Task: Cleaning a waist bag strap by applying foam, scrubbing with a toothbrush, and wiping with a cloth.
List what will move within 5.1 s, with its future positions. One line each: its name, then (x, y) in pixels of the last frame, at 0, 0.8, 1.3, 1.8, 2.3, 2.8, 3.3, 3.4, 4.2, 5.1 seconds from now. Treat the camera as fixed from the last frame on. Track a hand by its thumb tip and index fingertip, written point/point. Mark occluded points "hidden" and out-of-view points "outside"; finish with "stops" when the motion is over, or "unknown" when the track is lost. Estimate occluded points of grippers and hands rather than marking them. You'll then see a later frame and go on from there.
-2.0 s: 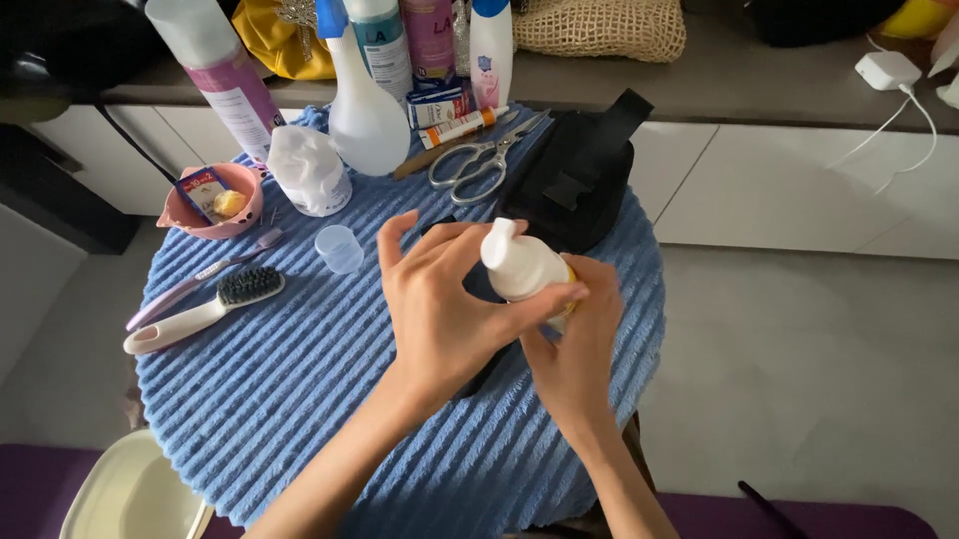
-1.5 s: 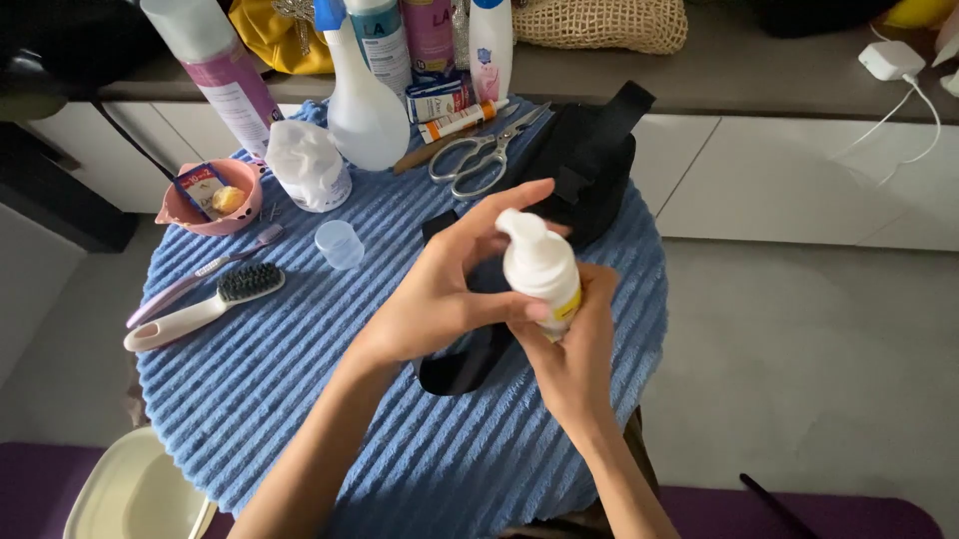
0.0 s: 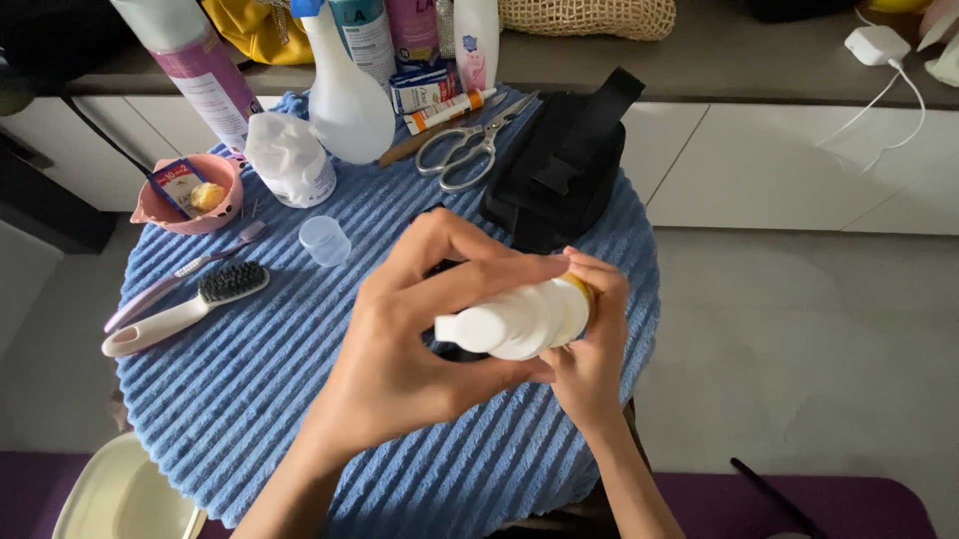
white foam bottle with yellow label: (563, 308) (568, 298) (553, 302) (542, 317) (534, 319) (526, 317) (532, 319) (519, 322) (492, 342) (511, 331)
white foam pump head with tube: (494, 326) (364, 250) (444, 265) (518, 266) (508, 271) (524, 249) (513, 259) (489, 278) (474, 281) (486, 267)
left hand: (557, 362)/(551, 259) (382, 252)/(376, 209) (499, 306)/(460, 229) (544, 339)/(530, 190) (543, 349)/(531, 196) (499, 302)/(490, 179) (528, 320)/(504, 205) (538, 339)/(515, 201) (510, 343)/(473, 170) (507, 349)/(474, 179)
right hand: (533, 320)/(569, 273) (520, 314)/(580, 272) (504, 318)/(559, 275) (498, 332)/(534, 293) (492, 343)/(528, 305) (483, 339)/(520, 302) (486, 325)/(536, 294) (473, 337)/(519, 300) (450, 364)/(492, 319) (464, 343)/(514, 307)

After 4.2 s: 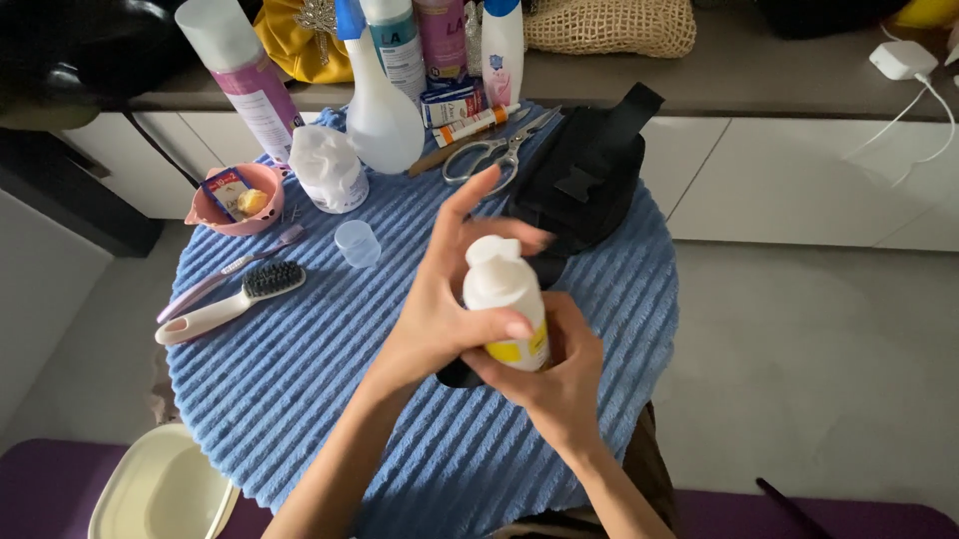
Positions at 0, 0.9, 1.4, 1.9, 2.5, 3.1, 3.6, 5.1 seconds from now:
white foam bottle with yellow label: (512, 329) (531, 320) (523, 339) (530, 342) (522, 330) (526, 345) (527, 332) (503, 343)
white foam pump head with tube: (498, 269) (509, 257) (509, 265) (523, 272) (498, 280) (512, 275) (510, 268) (491, 279)
left hand: (529, 322)/(498, 171) (526, 328)/(499, 179) (521, 329)/(542, 213) (517, 335)/(535, 198) (523, 334)/(525, 196) (522, 340)/(562, 239) (533, 337)/(550, 223) (566, 349)/(564, 299)
right hand: (473, 352)/(512, 312) (487, 333)/(533, 302) (484, 360)/(506, 273) (491, 367)/(512, 291) (476, 357)/(516, 319) (487, 370)/(508, 297) (483, 353)/(522, 319) (465, 388)/(489, 290)

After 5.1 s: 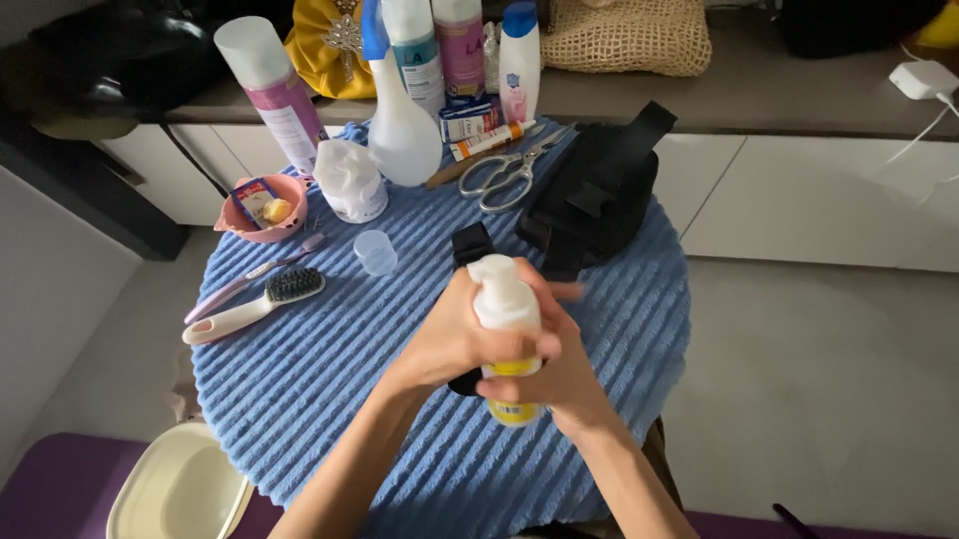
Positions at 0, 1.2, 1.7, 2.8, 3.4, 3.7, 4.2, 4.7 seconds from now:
white foam bottle with yellow label: (511, 352) (491, 247) (552, 175) (564, 106) (567, 274) (608, 314) (595, 312) (583, 315)
white foam pump head with tube: (501, 289) (479, 170) (597, 71) (667, 58) (585, 172) (623, 272) (618, 276) (602, 278)
black waist bag with buckled strap: (580, 222) (580, 222) (580, 222) (580, 222) (580, 222) (580, 222) (557, 234) (548, 230)
left hand: (572, 358)/(571, 310) (517, 196)/(487, 155) (400, 154)/(422, 142) (433, 206)/(435, 203) (462, 240)/(467, 239) (457, 235)/(470, 217) (472, 217)/(472, 234) (517, 252)/(524, 247)
right hand: (474, 395)/(499, 300) (464, 242)/(498, 183) (565, 115)/(554, 112) (550, 104)/(552, 97) (564, 252)/(568, 203) (566, 334)/(612, 275) (581, 324)/(616, 256) (554, 302)/(612, 251)

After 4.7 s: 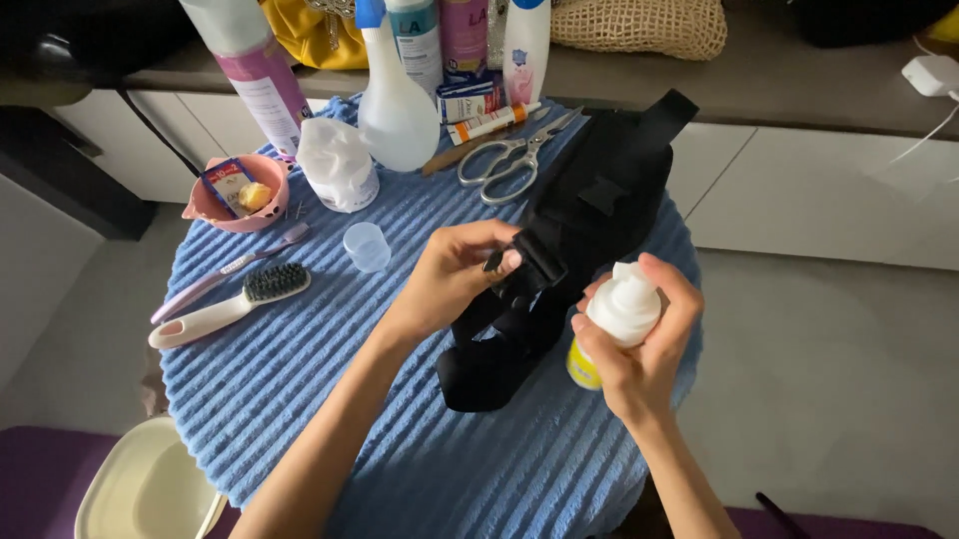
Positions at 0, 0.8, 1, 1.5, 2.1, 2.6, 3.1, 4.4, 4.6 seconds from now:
white foam bottle with yellow label: (608, 332) (568, 340) (567, 339) (565, 344) (565, 342) (572, 343) (621, 343) (533, 344) (523, 339)
white foam pump head with tube: (631, 292) (564, 308) (563, 307) (566, 307) (567, 305) (575, 306) (669, 288) (519, 287) (502, 284)
clear plastic cap: (367, 246) (367, 246) (367, 246) (367, 246) (367, 246) (367, 246) (367, 246) (356, 232) (416, 233)
black waist bag with buckled strap: (577, 240) (585, 239) (585, 238) (581, 235) (584, 232) (587, 233) (577, 250) (581, 216) (581, 216)
left hand: (535, 259)/(542, 253) (517, 290)/(514, 290) (514, 288)/(512, 288) (521, 289)/(516, 292) (519, 284)/(514, 286) (525, 285)/(517, 290) (496, 256)/(507, 247) (385, 241)/(351, 191) (413, 233)/(405, 179)
right hand: (574, 315)/(645, 263) (526, 329)/(567, 280) (527, 328)/(566, 281) (526, 328)/(572, 284) (528, 323)/(575, 282) (534, 317)/(588, 281) (604, 301)/(691, 265) (489, 364)/(538, 309) (476, 358)/(525, 306)

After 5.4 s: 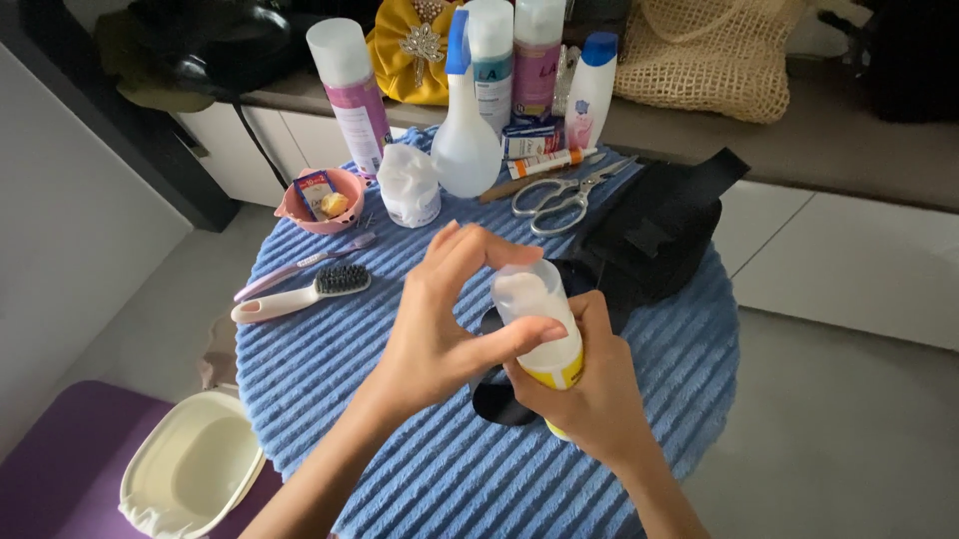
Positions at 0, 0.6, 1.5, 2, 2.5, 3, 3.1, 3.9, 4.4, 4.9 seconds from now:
white foam bottle with yellow label: (551, 352) (401, 120) (424, 104) stops
white foam pump head with tube: (529, 299) (372, 74) (419, 59) stops
clear plastic cap: (527, 293) (365, 62) (419, 53) stops
black waist bag with buckled strap: (629, 262) (629, 262) (629, 262) (629, 262) (626, 242) (611, 268) (609, 268) (616, 274) (624, 263) (621, 267)
lilac toothbrush: (306, 264) (306, 264) (306, 264) (306, 264) (306, 264) (306, 264) (306, 264) (304, 252) (381, 244) (471, 284)
left hand: (561, 331)/(534, 265) (447, 144)/(337, 23) (453, 95)/(402, 55) (421, 96)/(413, 85) (331, 226)/(325, 206) (290, 289)/(300, 282) (292, 312)/(294, 296) (303, 268)/(302, 255) (371, 282)/(387, 246) (438, 327)/(469, 276)
right hand: (503, 365)/(552, 318) (482, 288)/(520, 237) (627, 232)/(583, 244) (581, 248)/(572, 279) (534, 261)/(555, 285) (494, 251)/(510, 260) (493, 246)/(509, 264) (526, 240)/(533, 254) (541, 225)/(548, 245) (530, 228)/(524, 225)

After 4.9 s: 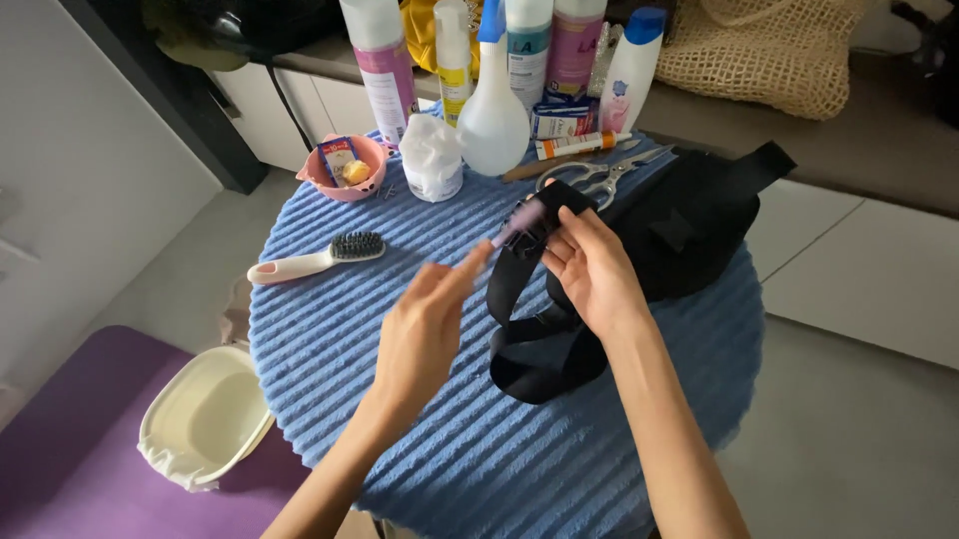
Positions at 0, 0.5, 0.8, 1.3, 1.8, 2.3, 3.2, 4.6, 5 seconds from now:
lilac toothbrush: (491, 247) (504, 244) (496, 241) (501, 251) (500, 255) (483, 250) (492, 253) (489, 257) (474, 264)
left hand: (454, 297)/(489, 248) (460, 293)/(492, 246) (457, 289)/(487, 245) (457, 299)/(489, 254) (453, 302)/(487, 258) (452, 293)/(478, 252) (479, 279)/(500, 239) (459, 290)/(488, 254) (456, 287)/(473, 246)
right hand: (556, 204)/(551, 200) (561, 208)/(552, 195) (553, 211)/(549, 190) (542, 206)/(535, 189) (541, 214)/(535, 201) (548, 220)/(539, 206) (573, 204)/(560, 198) (567, 215)/(569, 222) (554, 201)/(547, 203)

